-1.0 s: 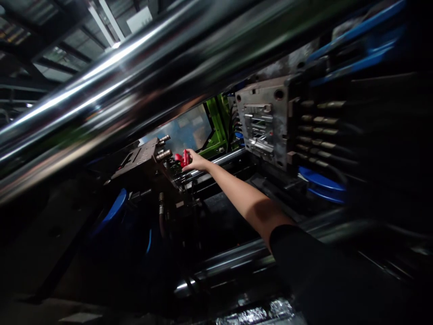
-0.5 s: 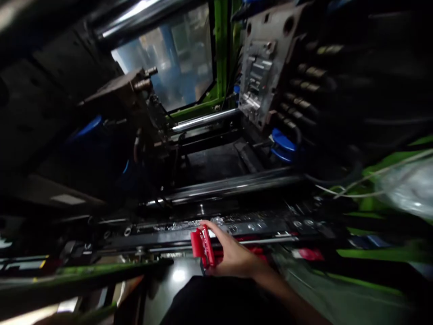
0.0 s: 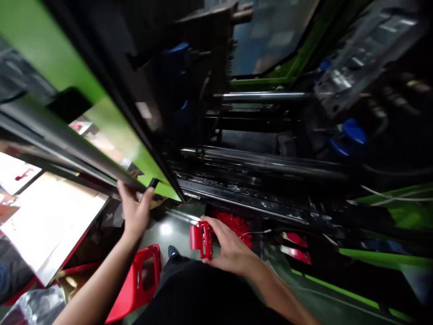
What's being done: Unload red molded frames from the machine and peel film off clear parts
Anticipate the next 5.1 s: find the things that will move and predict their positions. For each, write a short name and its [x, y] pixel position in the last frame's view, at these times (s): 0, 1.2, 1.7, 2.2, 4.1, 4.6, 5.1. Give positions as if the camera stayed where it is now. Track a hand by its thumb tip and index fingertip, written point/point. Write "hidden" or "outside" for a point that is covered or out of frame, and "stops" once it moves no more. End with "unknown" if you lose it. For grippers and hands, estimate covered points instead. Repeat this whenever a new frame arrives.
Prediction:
red molded plastic frame: [198, 238] outside outside outside outside outside [2, 249]
red molded plastic frame: [207, 241] hidden hidden hidden outside outside outside
left hand: [150, 199]/[122, 181] outside outside outside [16, 259]/[21, 260] unknown

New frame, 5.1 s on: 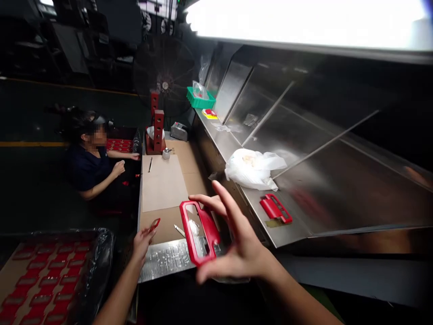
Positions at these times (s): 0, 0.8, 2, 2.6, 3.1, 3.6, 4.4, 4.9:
red molded plastic frame: [201, 232] [178, 223] [172, 214] stops
white cloth: [194, 228] hidden [196, 236] outside outside hidden hidden hidden
left hand: [154, 232]/[151, 233] [151, 238]/[149, 225] [201, 239]/[198, 231] unknown
right hand: [204, 304]/[229, 187] [178, 230]/[182, 208] [255, 323]/[249, 301] unknown

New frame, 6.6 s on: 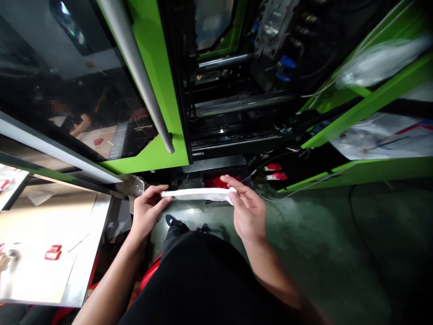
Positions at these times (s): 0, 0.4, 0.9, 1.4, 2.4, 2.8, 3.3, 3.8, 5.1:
white cloth: [198, 193] [205, 193] [199, 186] [201, 183] [223, 163] [234, 159] [271, 137] [302, 109] [312, 108]
left hand: [170, 197]/[167, 188] [167, 195]/[164, 198] [172, 177]/[170, 178] [183, 173]/[181, 175] [220, 164]/[221, 157] [227, 154]/[228, 158] [264, 134]/[260, 133] [296, 107]/[296, 106] [317, 96]/[306, 100]
right hand: [230, 192]/[229, 192] [237, 187]/[237, 184] [226, 176]/[225, 176] [223, 173]/[220, 173] [215, 168]/[218, 160] [242, 152]/[243, 150] [285, 141]/[284, 141] [311, 114]/[315, 102] [319, 107]/[308, 111]

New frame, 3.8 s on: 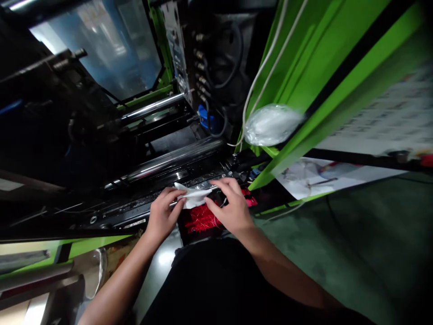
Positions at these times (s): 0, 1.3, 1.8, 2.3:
white cloth: [194, 196] [191, 209] [193, 192] [196, 204]
left hand: [184, 199]/[187, 193] [188, 198]/[190, 192] [195, 203]/[198, 196] [197, 202]/[190, 199]
right hand: [206, 198]/[207, 184] [194, 211]/[193, 207] [194, 190]/[194, 188] [198, 199]/[199, 194]

